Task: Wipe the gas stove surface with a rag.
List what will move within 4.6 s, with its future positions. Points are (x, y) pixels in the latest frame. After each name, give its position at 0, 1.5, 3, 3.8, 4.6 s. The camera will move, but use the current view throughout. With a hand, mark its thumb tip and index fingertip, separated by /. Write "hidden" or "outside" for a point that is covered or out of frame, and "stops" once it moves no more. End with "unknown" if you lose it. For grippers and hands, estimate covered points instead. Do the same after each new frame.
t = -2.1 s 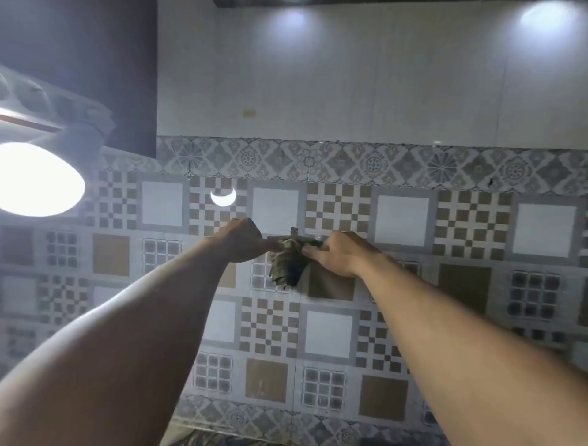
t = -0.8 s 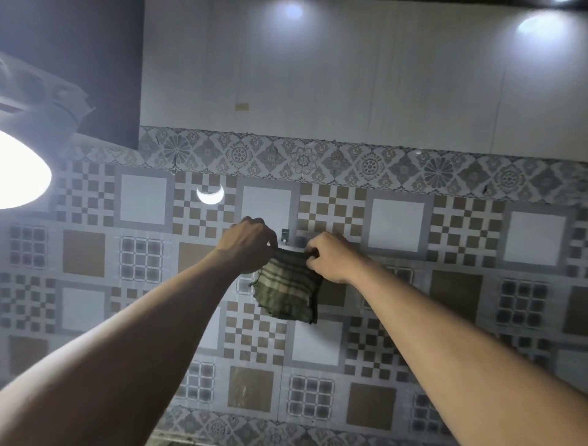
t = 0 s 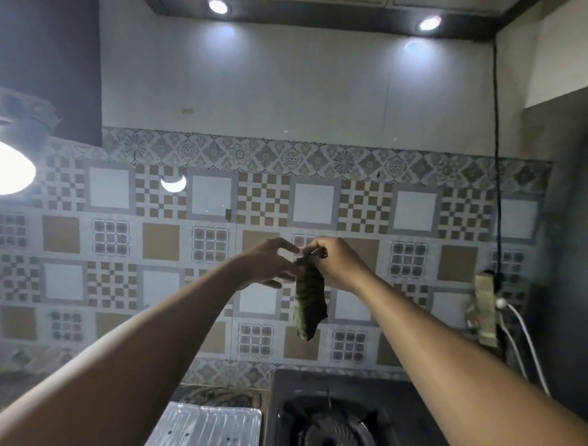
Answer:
green striped rag: (310, 298) (290, 385) (353, 385) (383, 386) (432, 388)
left hand: (298, 274)/(300, 253) (279, 379)/(286, 372) (334, 377)/(323, 380) (360, 388)/(348, 386) (418, 398)/(402, 394)
right hand: (307, 255)/(300, 254) (285, 375)/(295, 376) (358, 385)/(353, 367) (386, 389)/(383, 370) (444, 398)/(434, 375)

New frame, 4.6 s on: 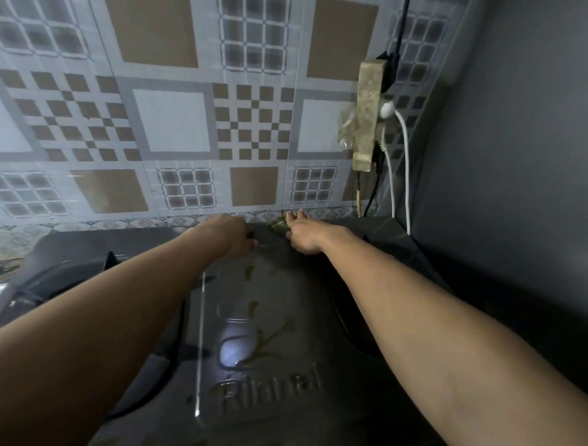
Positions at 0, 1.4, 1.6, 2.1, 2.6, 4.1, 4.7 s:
green striped rag: (283, 225) (365, 222) (362, 222) (319, 224) (252, 235) (273, 248) (279, 265)
left hand: (258, 241)/(245, 237) (312, 232)/(304, 230) (303, 233)/(296, 236) (228, 247)/(225, 248) (197, 262)/(190, 265) (201, 294)/(192, 262) (193, 300)/(187, 248)
right hand: (292, 235)/(291, 211) (382, 229)/(368, 211) (379, 227)/(364, 207) (335, 223)/(314, 207) (263, 236)/(251, 222) (285, 263)/(287, 236) (286, 281)/(284, 247)

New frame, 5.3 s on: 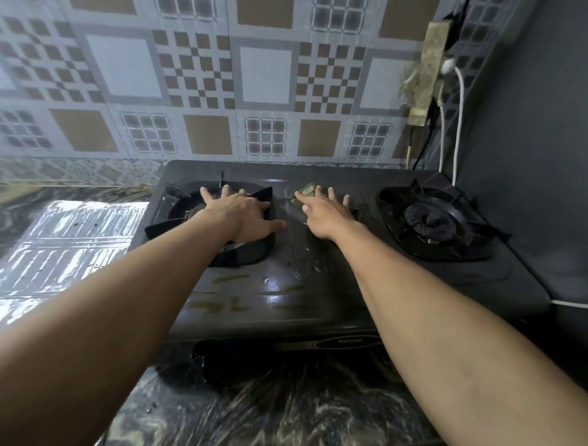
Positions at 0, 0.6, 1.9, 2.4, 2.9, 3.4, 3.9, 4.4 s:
green striped rag: (309, 196) (296, 209) (349, 222) (344, 236) (334, 234) (299, 253) (321, 261) (373, 269)
left hand: (288, 220)/(268, 201) (287, 228)/(264, 203) (291, 255)/(276, 214) (291, 256)/(277, 216) (277, 260)/(261, 207) (259, 278)/(250, 237) (268, 283)/(264, 265) (336, 293)/(318, 268)
right hand: (307, 205)/(298, 188) (294, 214)/(288, 196) (343, 229)/(344, 214) (349, 233)/(347, 241) (334, 239)/(343, 217) (281, 260)/(291, 233) (314, 268)/(321, 241) (370, 274)/(375, 247)

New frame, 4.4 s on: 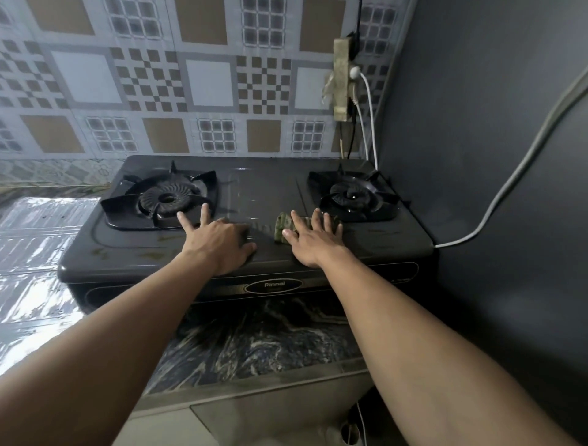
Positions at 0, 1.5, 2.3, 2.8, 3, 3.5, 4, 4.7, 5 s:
green striped rag: (292, 227) (358, 232) (388, 229) (357, 239) (338, 241) (276, 241) (228, 244) (166, 245) (136, 248)
left hand: (257, 242)/(247, 227) (322, 245)/(305, 229) (330, 240)/(316, 227) (274, 243)/(269, 232) (257, 246)/(252, 237) (202, 252)/(200, 240) (141, 251)/(143, 242) (74, 254)/(93, 241) (55, 262)/(85, 242)
right hand: (287, 229)/(295, 211) (363, 236)/(361, 219) (388, 233)/(396, 220) (350, 243)/(352, 227) (330, 246)/(334, 226) (265, 244)/(269, 227) (211, 247)/(217, 228) (146, 246)/(157, 228) (114, 251)/(126, 233)

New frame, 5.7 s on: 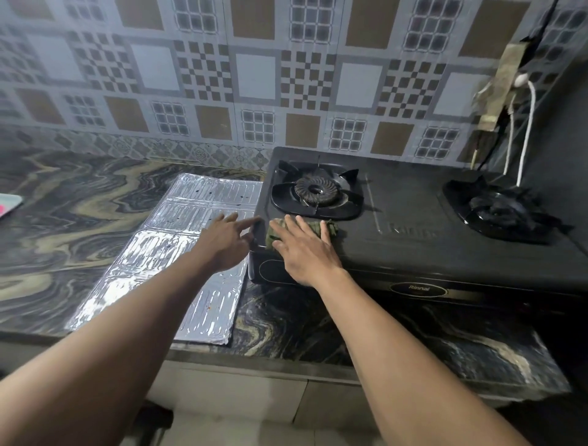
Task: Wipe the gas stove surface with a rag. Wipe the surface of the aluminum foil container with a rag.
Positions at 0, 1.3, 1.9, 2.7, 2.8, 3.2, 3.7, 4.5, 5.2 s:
green striped rag: (290, 231) (291, 226) (281, 241) (314, 238) (319, 237) (334, 233) (257, 213) (174, 177) (199, 198)
left hand: (252, 228)/(256, 214) (245, 233)/(256, 209) (247, 230)/(255, 209) (308, 249)/(299, 247) (310, 247)/(305, 248) (316, 202)/(318, 206) (230, 178)/(235, 178) (164, 155)/(180, 156) (170, 188)/(178, 177)
right hand: (278, 238)/(274, 216) (281, 229)/(284, 212) (284, 253)/(267, 227) (327, 225)/(321, 224) (333, 221)/(325, 219) (347, 205)/(337, 203) (278, 194)/(275, 197) (171, 161)/(174, 159) (204, 177)/(201, 178)

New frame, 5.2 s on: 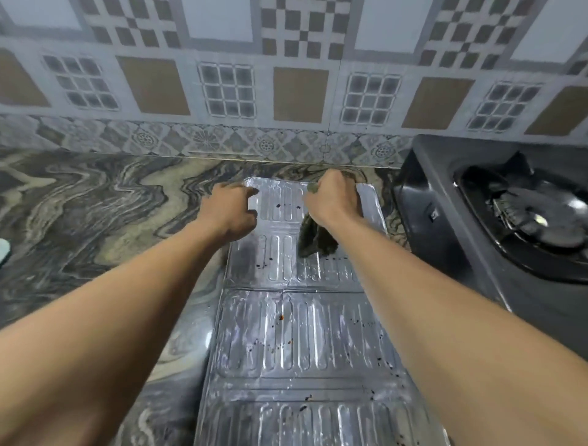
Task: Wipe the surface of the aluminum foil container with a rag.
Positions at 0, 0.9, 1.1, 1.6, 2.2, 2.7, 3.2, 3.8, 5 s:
green striped rag: (316, 232) (269, 209) (263, 205) (279, 196) (294, 194) (322, 194) (347, 197) (352, 212) (285, 218)
left hand: (255, 213)/(257, 190) (245, 223)/(252, 195) (246, 222)/(252, 195) (247, 221)/(251, 195) (275, 229)/(264, 196) (275, 227)/(263, 194) (271, 230)/(259, 197) (277, 228)/(262, 194) (258, 252)/(251, 215)
right hand: (316, 195)/(322, 200) (271, 212)/(262, 198) (263, 206)/(261, 188) (278, 202)/(282, 183) (296, 202)/(299, 184) (320, 203)/(330, 185) (342, 206)/(357, 190) (347, 220)/(362, 203) (286, 230)/(291, 204)

